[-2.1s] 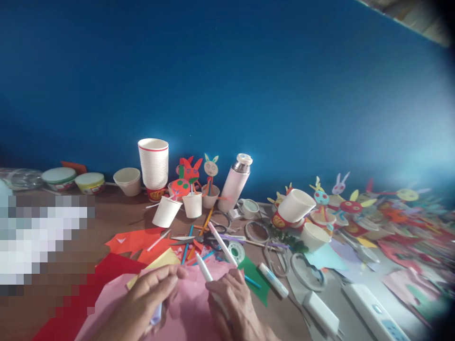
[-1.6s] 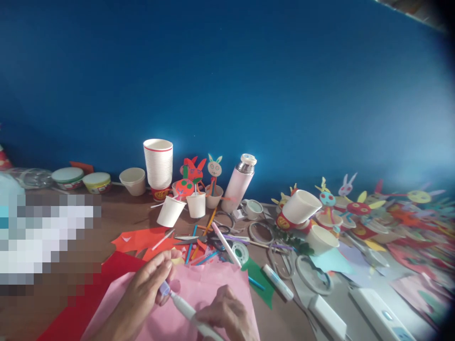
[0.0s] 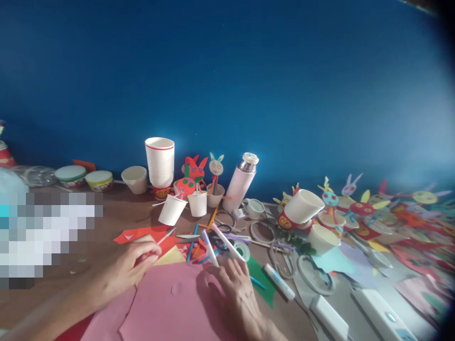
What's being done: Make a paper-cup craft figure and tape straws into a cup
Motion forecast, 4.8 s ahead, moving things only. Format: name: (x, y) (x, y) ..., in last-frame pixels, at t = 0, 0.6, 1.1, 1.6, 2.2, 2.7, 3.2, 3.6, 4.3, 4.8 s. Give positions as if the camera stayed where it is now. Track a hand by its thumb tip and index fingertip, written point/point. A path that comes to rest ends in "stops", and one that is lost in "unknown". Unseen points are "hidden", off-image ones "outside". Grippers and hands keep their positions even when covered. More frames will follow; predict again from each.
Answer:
white marker with purple end: (212, 254) (198, 262) (193, 260) stops
small pink paper cutout: hidden (155, 266) (174, 272) (180, 267) (184, 280) (183, 267) (184, 270) stops
left hand: (161, 252)/(161, 262) (168, 250)/(172, 253) (178, 256)/(182, 260) unknown
right hand: (216, 282)/(208, 273) (211, 287)/(202, 286) (185, 272)/(179, 282) (200, 277)/(192, 278) (203, 283)/(191, 283) (195, 259)/(194, 271) (190, 272)/(190, 283) (194, 269)/(195, 281) (191, 269)/(198, 279) (190, 267)/(195, 278)

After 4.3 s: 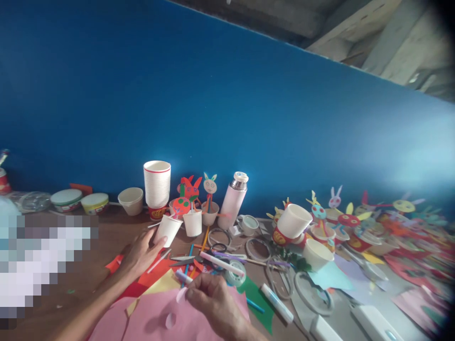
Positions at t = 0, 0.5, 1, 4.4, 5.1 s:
small pink paper cutout: (181, 295) (182, 294) (214, 257) hidden hidden
paper cup figure with red face and green ears: (169, 227) (168, 227) (176, 231) (202, 286) (195, 283)
left hand: (164, 235)/(161, 229) (166, 236)/(162, 227) (176, 244)/(175, 227) (195, 280)/(193, 254) (203, 281)/(194, 255)
right hand: (186, 292)/(193, 303) (186, 289)/(191, 302) (218, 258)/(213, 270) unknown

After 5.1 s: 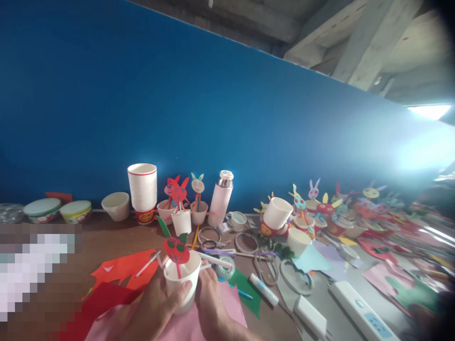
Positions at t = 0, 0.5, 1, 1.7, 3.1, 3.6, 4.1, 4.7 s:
paper cup figure with red face and green ears: (182, 277) (172, 264) (173, 266) (177, 270) hidden hidden hidden (172, 278)
left hand: (190, 275)/(183, 252) (183, 260)/(178, 244) (185, 260)/(179, 244) (190, 264)/(181, 245) unknown

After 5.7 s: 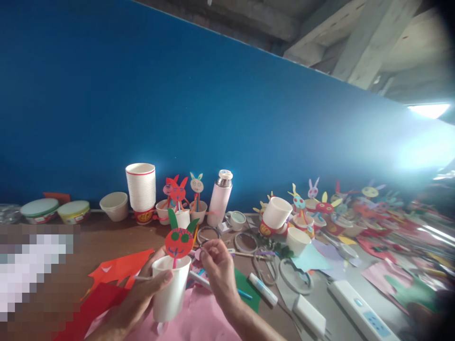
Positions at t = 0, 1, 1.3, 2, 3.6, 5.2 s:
paper cup figure with red face and green ears: (171, 281) (170, 280) (170, 279) (169, 278) (135, 241) (128, 268)
left hand: (179, 267)/(177, 251) (182, 265)/(173, 238) unknown
right hand: (203, 252)/(203, 252) (199, 256)/(195, 254) (199, 256)/(197, 252) (206, 249)/(200, 251) (197, 281)/(190, 285) (259, 282)/(257, 279)

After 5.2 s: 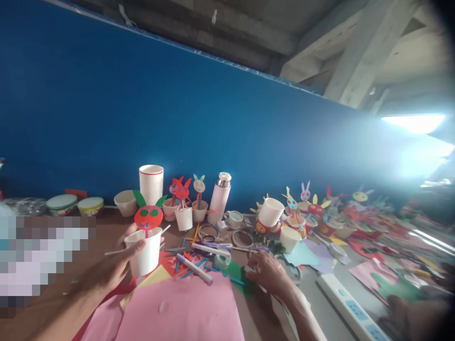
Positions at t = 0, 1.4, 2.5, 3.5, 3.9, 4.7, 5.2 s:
paper cup figure with red face and green ears: (144, 247) (138, 271) (131, 267) (156, 282) (173, 253) (160, 256) (161, 256)
white glue stick with blue label: (253, 269) (178, 273) (189, 275) (188, 277) hidden hidden hidden
left hand: (148, 240)/(151, 222) (140, 263)/(137, 244) (131, 262)/(130, 243) (145, 285)/(156, 249) (111, 249)/(122, 244) (125, 259)/(137, 268) (139, 261)/(144, 270)
right hand: (252, 270)/(251, 268) (185, 281)/(178, 273) (183, 278)/(184, 281) (178, 280)/(177, 283) (188, 252)/(186, 254) (177, 259)/(172, 259) (178, 260)/(173, 253)

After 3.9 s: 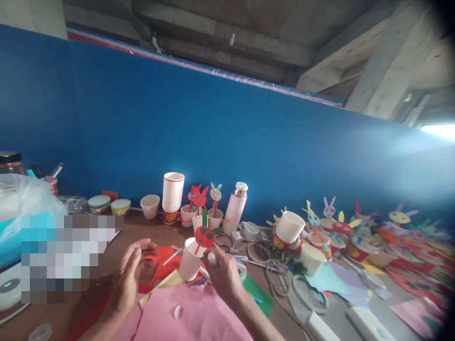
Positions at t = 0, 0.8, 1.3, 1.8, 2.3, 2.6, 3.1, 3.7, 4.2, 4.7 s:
paper cup figure with red face and green ears: (193, 257) (180, 258) stops
white glue stick with blue label: hidden hidden hidden (193, 273) (195, 299) (193, 301) (192, 301) (186, 290) (184, 295) (184, 293)
left hand: (142, 246)/(149, 242) (154, 257)/(162, 267) (165, 260)/(167, 269) (171, 267)/(173, 275) (196, 314)/(195, 307) (189, 298)/(189, 302) (189, 301)/(190, 294) (184, 289)/(186, 282) (187, 297)/(190, 292) (186, 294)/(189, 287)
right hand: (207, 258)/(204, 260) (195, 264)/(190, 264) (196, 265)/(191, 257) (192, 278)/(189, 270) (197, 315)/(194, 309) (193, 313)/(193, 311) (190, 313)/(188, 310) (196, 305)/(196, 314) (199, 305)/(190, 335) (198, 301)/(196, 310)

